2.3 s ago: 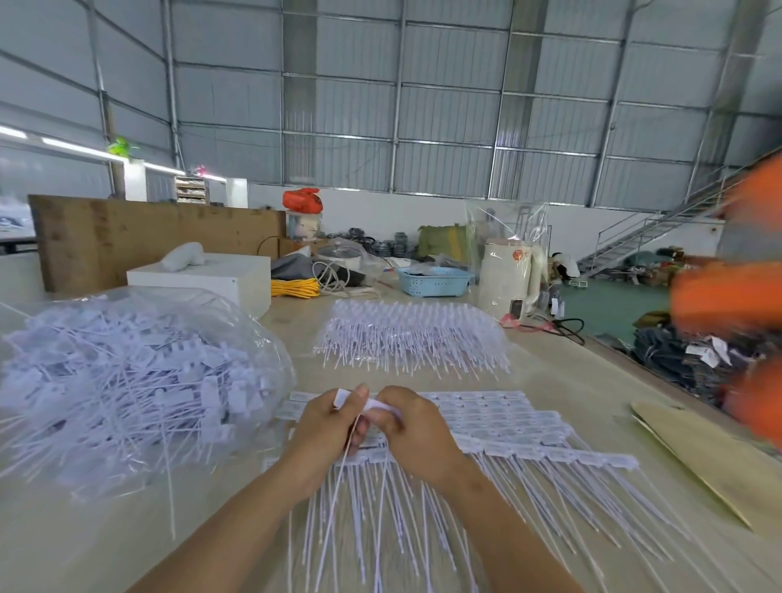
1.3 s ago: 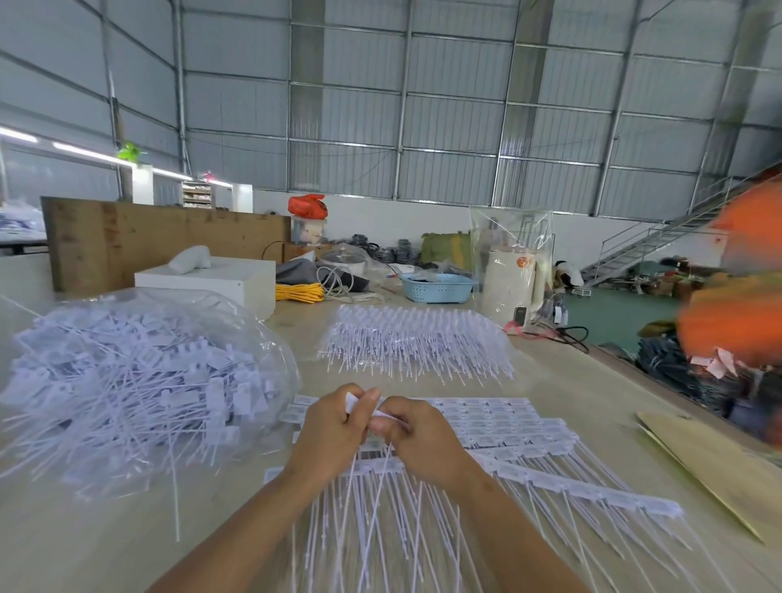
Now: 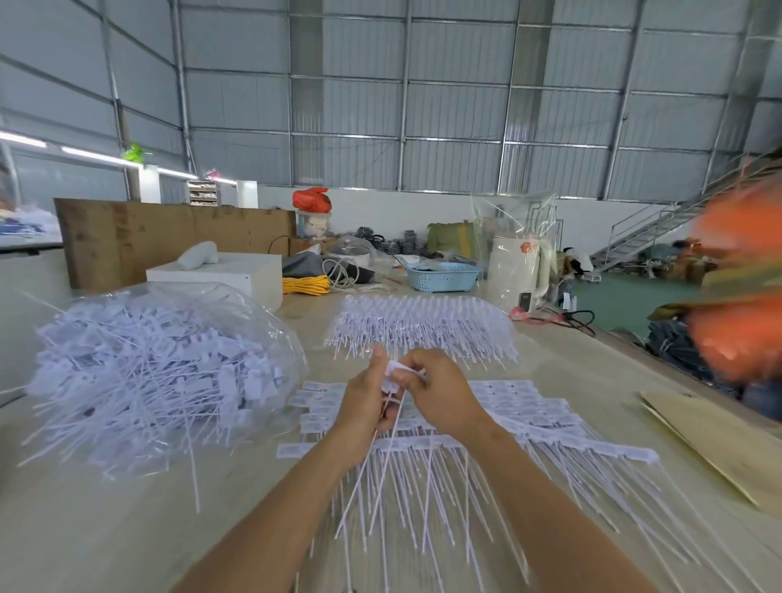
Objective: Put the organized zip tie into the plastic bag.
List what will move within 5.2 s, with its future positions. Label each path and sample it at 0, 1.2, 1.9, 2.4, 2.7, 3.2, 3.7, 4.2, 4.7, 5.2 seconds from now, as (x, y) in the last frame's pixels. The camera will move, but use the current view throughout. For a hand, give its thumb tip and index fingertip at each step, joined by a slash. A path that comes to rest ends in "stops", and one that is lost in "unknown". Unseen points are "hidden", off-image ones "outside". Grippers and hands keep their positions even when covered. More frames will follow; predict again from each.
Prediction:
white zip tie strip: (519, 432) (514, 427) (512, 425) (521, 426) (518, 427) (513, 426) (508, 412) (540, 406) (495, 430) (500, 428)
small bunch of white zip ties: hidden hidden hidden hidden hidden hidden hidden (334, 381) (370, 379) (365, 382)
left hand: (380, 340)/(411, 379) (397, 359)/(395, 385) (396, 343)/(414, 372) (222, 319)/(215, 322) (235, 334)/(208, 318) (402, 370)/(410, 381) (398, 374)/(392, 398) (351, 358)/(352, 384) (398, 356)/(407, 380) (392, 361)/(385, 395)
right hand: (395, 369)/(399, 380) (398, 388)/(413, 402) (390, 370)/(390, 357) (397, 372)/(400, 361) (401, 373)/(394, 367) (411, 385)/(408, 347) (413, 392)/(414, 399) (445, 347)/(440, 364) (400, 386)/(391, 372) (396, 386)/(404, 406)

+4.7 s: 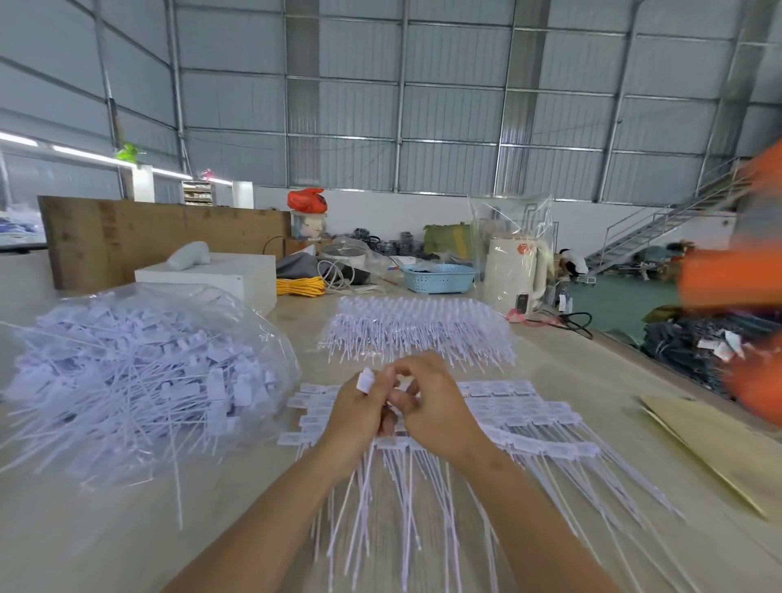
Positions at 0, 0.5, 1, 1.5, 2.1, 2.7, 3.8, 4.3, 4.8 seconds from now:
white zip tie strip: (495, 437) (499, 434) (544, 424) (513, 421) (513, 416) (504, 417) (430, 389) (484, 424) (481, 430)
small bunch of white zip ties: (365, 384) (360, 387) (315, 382) (341, 382) hidden hidden hidden hidden hidden
left hand: (394, 360)/(404, 384) (387, 365)/(381, 400) (341, 352)/(331, 382) (369, 354)/(370, 387) (223, 343)/(187, 334) (270, 303)/(274, 301) (371, 362)/(373, 375) (378, 368)/(387, 387) (385, 381)/(387, 411)
right hand: (396, 391)/(387, 376) (392, 391)/(400, 412) (449, 361)/(461, 386) (408, 372)/(410, 387) (413, 371)/(412, 386) (421, 385)/(403, 377) (580, 403)/(587, 383) (387, 386)/(399, 401) (398, 405)/(396, 399)

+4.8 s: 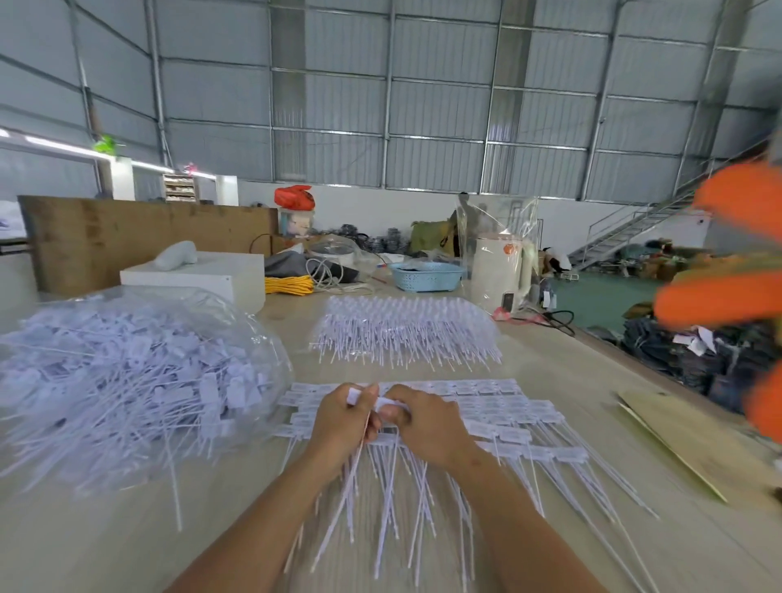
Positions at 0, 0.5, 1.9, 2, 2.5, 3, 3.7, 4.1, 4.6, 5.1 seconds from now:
white zip tie strip: (467, 428) (530, 406) (400, 393) (494, 398) (473, 413) (475, 408) (402, 393) (400, 398) (400, 399) (383, 381)
small bunch of white zip ties: hidden (320, 380) (353, 388) (354, 392) hidden hidden hidden hidden hidden hidden
left hand: (374, 381)/(376, 411) (345, 363)/(344, 387) (374, 375)/(374, 400) (362, 371)/(368, 391) (213, 335)/(185, 331) (243, 334)/(204, 312) (379, 373)/(390, 385) (377, 375)/(375, 401) (377, 376)/(371, 400) (358, 348)/(386, 384)
right hand: (386, 404)/(384, 399) (439, 360)/(442, 369) (380, 386)/(390, 390) (410, 377)/(420, 385) (397, 379)/(408, 387) (392, 375)/(398, 375) (396, 394)/(397, 369) (398, 395)/(396, 399) (409, 391)/(400, 387) (399, 389)/(370, 372)

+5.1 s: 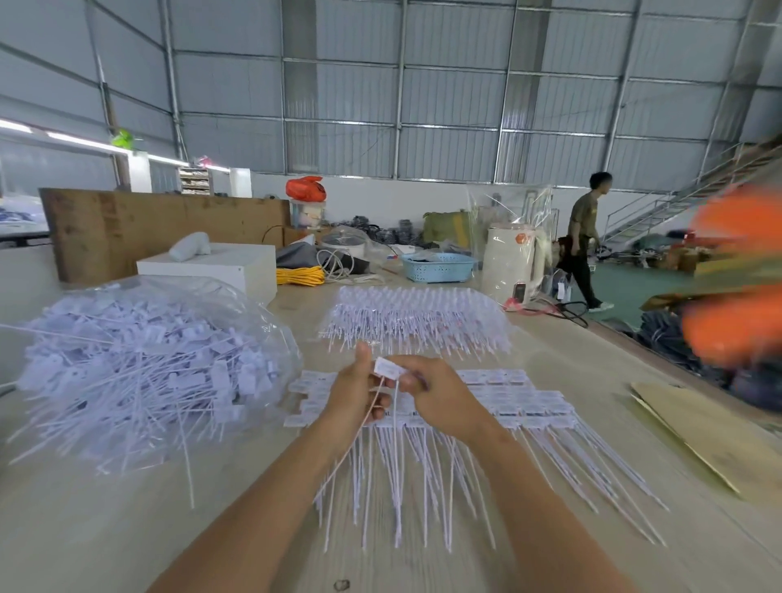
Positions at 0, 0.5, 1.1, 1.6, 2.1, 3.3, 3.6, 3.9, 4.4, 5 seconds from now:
white zip tie strip: (391, 369) (395, 375) (396, 375) (403, 368) (448, 379) (425, 314) (391, 369) (392, 367) (466, 363) (412, 357)
small bunch of white zip ties: (370, 397) (363, 365) (368, 364) (368, 352) hidden hidden hidden hidden hidden hidden
left hand: (367, 337)/(395, 372) (384, 341)/(397, 362) (392, 342)/(402, 366) (360, 339)/(360, 351) (214, 334)/(194, 339) (375, 370)/(386, 383) (385, 359)/(382, 381) (390, 356)/(389, 375) (356, 350)/(351, 365) (415, 365)/(418, 365)
right hand: (407, 377)/(379, 361) (384, 378)/(392, 375) (393, 372)/(397, 384) (408, 362)/(413, 375) (443, 359)/(450, 382) (430, 318)/(419, 313) (396, 378)/(399, 366) (393, 370)/(396, 385) (454, 340)/(464, 353) (398, 352)/(389, 349)

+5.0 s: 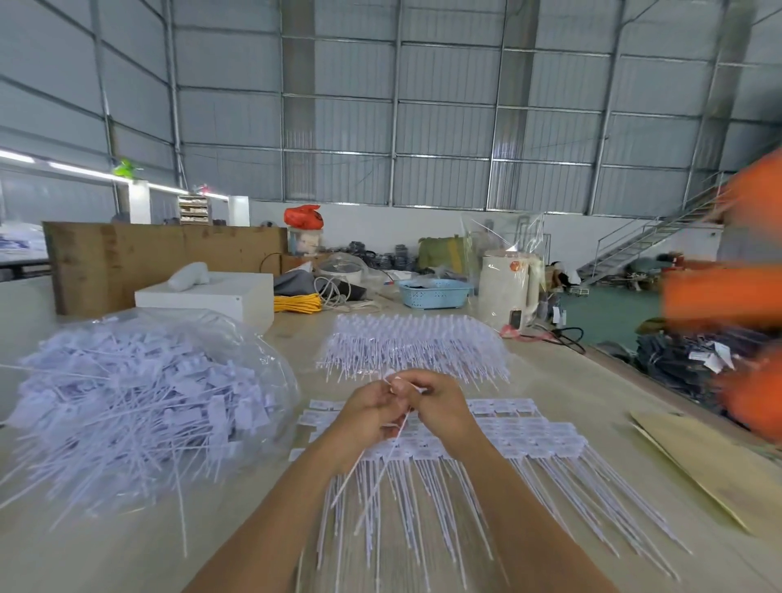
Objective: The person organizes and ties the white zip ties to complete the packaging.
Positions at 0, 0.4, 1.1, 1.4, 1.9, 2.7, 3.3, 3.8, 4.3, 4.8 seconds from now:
white zip tie strip: (409, 389) (426, 377) hidden hidden hidden hidden hidden hidden hidden hidden
white zip tie strip: (434, 451) (434, 451) (434, 451) (434, 451) (434, 451) (473, 432) (448, 435) (460, 407) (459, 413) (460, 424)
left hand: (413, 396)/(415, 396) (415, 400)/(407, 383) (160, 383)/(164, 370) (180, 365)/(175, 354) (351, 441)/(354, 432) (353, 402)/(341, 372) (362, 374)/(355, 404) (350, 376)/(346, 395) (352, 362)/(363, 379) (366, 364)/(367, 386)
right hand: (395, 384)/(387, 380) (410, 367)/(407, 370) (410, 379)/(402, 385) (409, 383)/(403, 386) (406, 423)/(399, 423) (378, 408)/(387, 415) (358, 397)/(360, 417) (344, 391)/(351, 404) (353, 369)/(347, 381) (369, 384)/(378, 411)

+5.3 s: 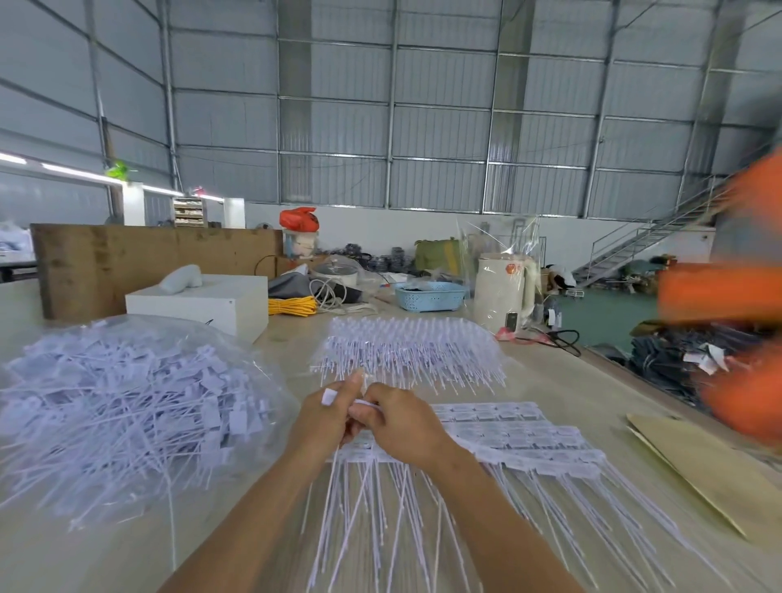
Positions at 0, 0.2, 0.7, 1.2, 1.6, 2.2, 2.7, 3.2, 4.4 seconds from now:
white zip tie strip: (470, 451) (473, 438) (464, 412) (464, 438) (479, 448) (512, 429) (473, 432) (473, 450) (484, 442)
small bunch of white zip ties: (330, 397) (329, 400) (325, 399) (357, 401) (343, 391) (329, 399) (365, 412) (331, 395) hidden
left hand: (356, 369)/(363, 411) (345, 371)/(356, 412) (334, 358)/(339, 396) (384, 367)/(389, 407) (363, 373)/(374, 388) (359, 379)/(356, 398) (371, 361)/(383, 400) (361, 370)/(359, 408) (174, 363)/(161, 357)
right hand: (351, 402)/(366, 414) (344, 405)/(359, 413) (362, 386)/(361, 397) (368, 382)/(365, 386) (369, 390)/(375, 406) (389, 385)/(401, 400) (377, 387)/(361, 379) (356, 410)/(362, 416) (384, 394)/(390, 391)

